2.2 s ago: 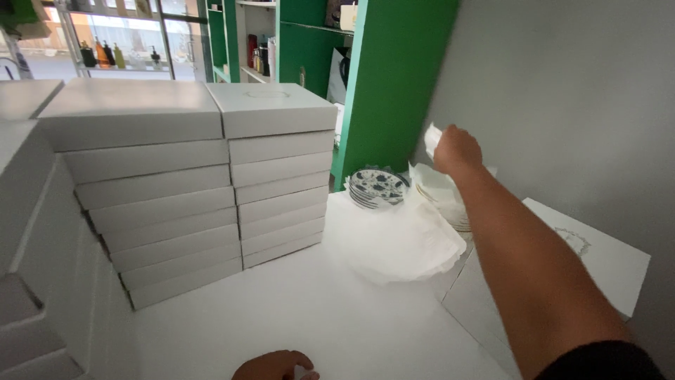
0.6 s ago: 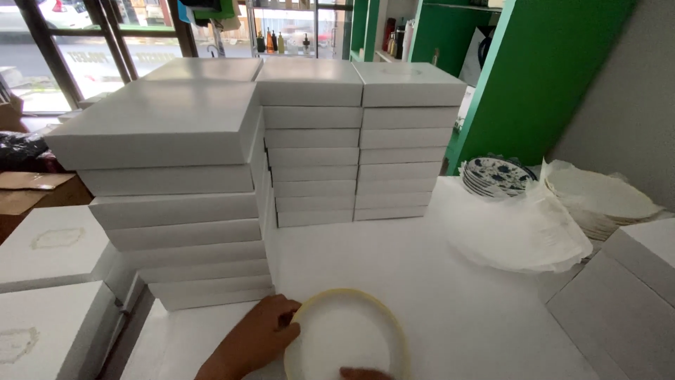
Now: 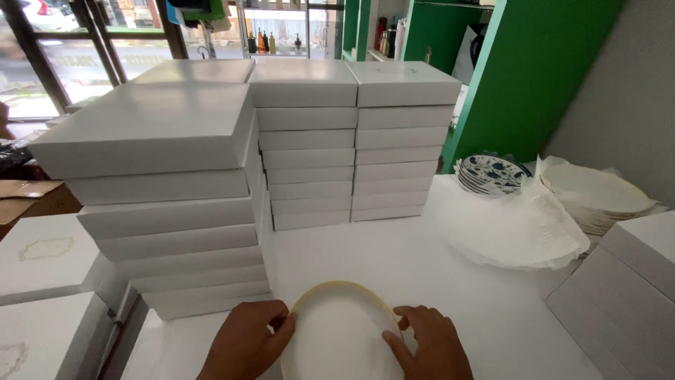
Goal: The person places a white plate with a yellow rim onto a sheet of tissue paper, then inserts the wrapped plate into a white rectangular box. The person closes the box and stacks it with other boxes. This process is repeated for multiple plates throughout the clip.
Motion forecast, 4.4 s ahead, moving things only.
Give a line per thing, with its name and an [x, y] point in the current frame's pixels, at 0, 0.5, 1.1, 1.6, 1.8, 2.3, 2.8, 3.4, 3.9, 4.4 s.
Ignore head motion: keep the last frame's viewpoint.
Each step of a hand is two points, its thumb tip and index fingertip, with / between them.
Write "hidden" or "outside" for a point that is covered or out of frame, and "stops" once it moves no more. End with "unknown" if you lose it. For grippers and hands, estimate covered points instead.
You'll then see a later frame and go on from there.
white plate with yellow rim: [341, 336] [354, 314] [485, 317] [481, 322] [476, 315] [471, 306] [472, 277] [350, 350] [349, 353] [358, 353]
left hand: [293, 317]/[281, 335] [262, 300]/[278, 321] [317, 309]/[302, 291] [304, 311]/[302, 319] [306, 309]/[304, 312] [300, 314]/[294, 328] [297, 312]/[287, 336] [301, 312]/[300, 323] [302, 318]/[293, 335] [308, 338]/[301, 351]
right hand: [386, 334]/[392, 316] [410, 303]/[398, 311] [529, 329]/[523, 320] [522, 332]/[528, 332] [496, 308]/[531, 294] [505, 305]/[521, 294] [521, 289]/[510, 282] [403, 321]/[394, 342] [400, 329]/[393, 324] [402, 330]/[388, 336]

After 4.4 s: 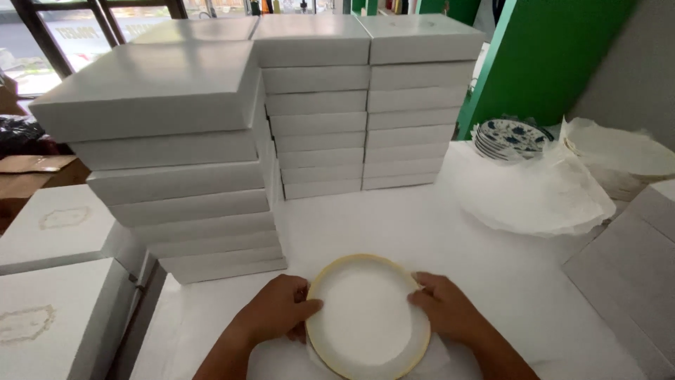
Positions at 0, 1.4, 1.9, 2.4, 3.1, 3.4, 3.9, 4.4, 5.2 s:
white plate with yellow rim: [367, 317] [383, 297] [370, 313] stops
white box with gold emblem: [53, 319] [53, 319] outside [450, 117] [359, 229] [355, 225] [362, 243] [354, 243] [365, 240]
left hand: [317, 302]/[311, 314] outside outside [353, 241]/[300, 193] [345, 236]/[306, 204] [336, 241]/[292, 199] [353, 259]/[316, 207] [356, 263]/[323, 220] [332, 234]/[335, 228]
right hand: [412, 295]/[397, 301] [421, 295]/[435, 251] [438, 250]/[449, 243] [476, 175]/[492, 136] [377, 249]/[384, 200] [402, 224]/[390, 192] [382, 261]/[376, 222] [380, 254]/[375, 229] [387, 264]/[393, 216]

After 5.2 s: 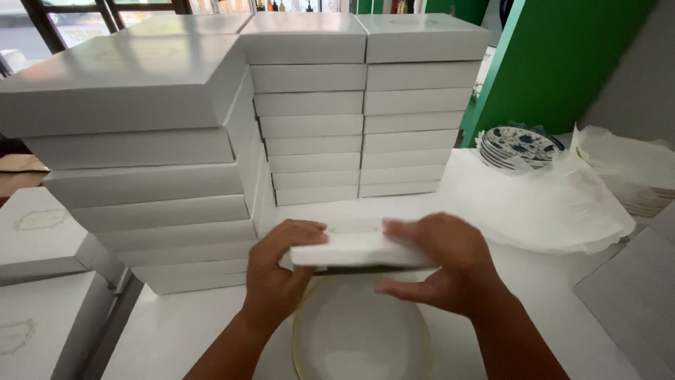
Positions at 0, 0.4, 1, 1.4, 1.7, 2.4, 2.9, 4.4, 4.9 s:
white plate with yellow rim: [362, 336] [362, 336] [362, 336] [362, 336] [362, 336] [362, 336] [362, 336] [468, 348] [481, 338]
yellow-rimmed plate covered with tissue paper: hidden hidden hidden hidden hidden hidden hidden [459, 360] [473, 363]
white box with gold emblem: [361, 251] [364, 245] [366, 240] [358, 233] [359, 234] [373, 221] [378, 231] [396, 240] [432, 274]
left hand: [320, 245]/[324, 239] [300, 227]/[319, 229] [307, 230]/[318, 249] [292, 223]/[279, 258] [292, 222]/[301, 245] [287, 224]/[296, 218] [298, 267]/[335, 244] [362, 319]/[371, 300] outside/[421, 353]
right hand: [381, 281]/[388, 228] [411, 225]/[396, 223] [402, 241]/[423, 196] [435, 218]/[428, 191] [421, 212]/[409, 214] [441, 199]/[428, 205] [440, 203]/[432, 214] outside/[521, 356] [527, 362]/[523, 348]

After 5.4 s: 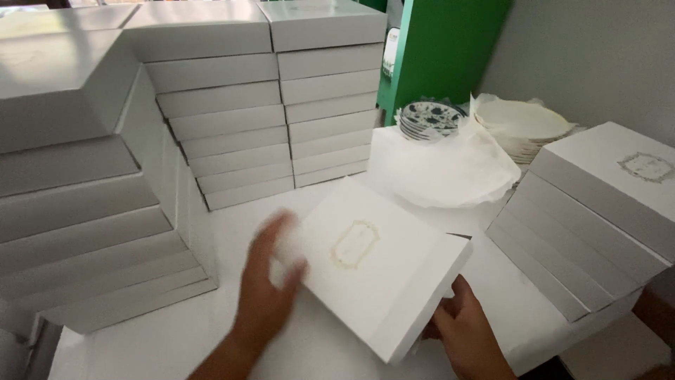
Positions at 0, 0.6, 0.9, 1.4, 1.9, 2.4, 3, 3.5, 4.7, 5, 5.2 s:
white plate with yellow rim: hidden hidden hidden [314, 262] [299, 227] [306, 228] hidden hidden hidden hidden hidden
white box with gold emblem: [374, 262] [379, 269] [355, 252] [324, 258] [302, 245] [304, 244] [313, 253] stops
left hand: [298, 269]/[288, 234] [305, 266]/[306, 231] [282, 255]/[292, 218] [260, 259]/[270, 250] [247, 263]/[203, 223] [246, 266]/[251, 246] [238, 258]/[258, 240] [240, 246]/[260, 239] [264, 264]/[250, 239] [275, 259]/[264, 240] [282, 262]/[268, 250]
right hand: [427, 298]/[426, 273] [425, 298]/[416, 283] [434, 286]/[424, 260] [360, 250]/[355, 208] [330, 251]/[350, 216] [373, 224]/[374, 204] [382, 217]/[380, 208] [384, 207]/[375, 204] [361, 225]/[367, 204] [349, 230]/[354, 207] [343, 241]/[353, 213]

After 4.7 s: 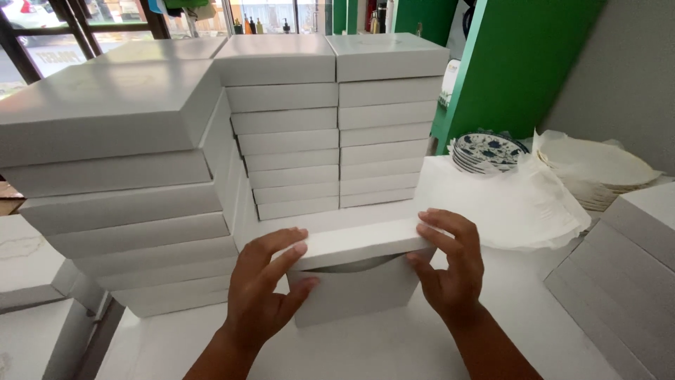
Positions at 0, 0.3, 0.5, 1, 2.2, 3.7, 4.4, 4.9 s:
left hand: [313, 275]/[304, 249] [323, 272]/[316, 252] [329, 277]/[319, 262] [328, 276]/[320, 251] [316, 270]/[316, 255] [319, 273]/[307, 254] [315, 271]/[305, 257] [313, 268]/[307, 252]
right hand: [412, 251]/[421, 230] [399, 254]/[406, 232] [392, 264]/[405, 238] [434, 239]/[428, 227] [412, 253]/[425, 233] [437, 230]/[433, 231] [422, 243]/[422, 227] [421, 244]/[420, 226]

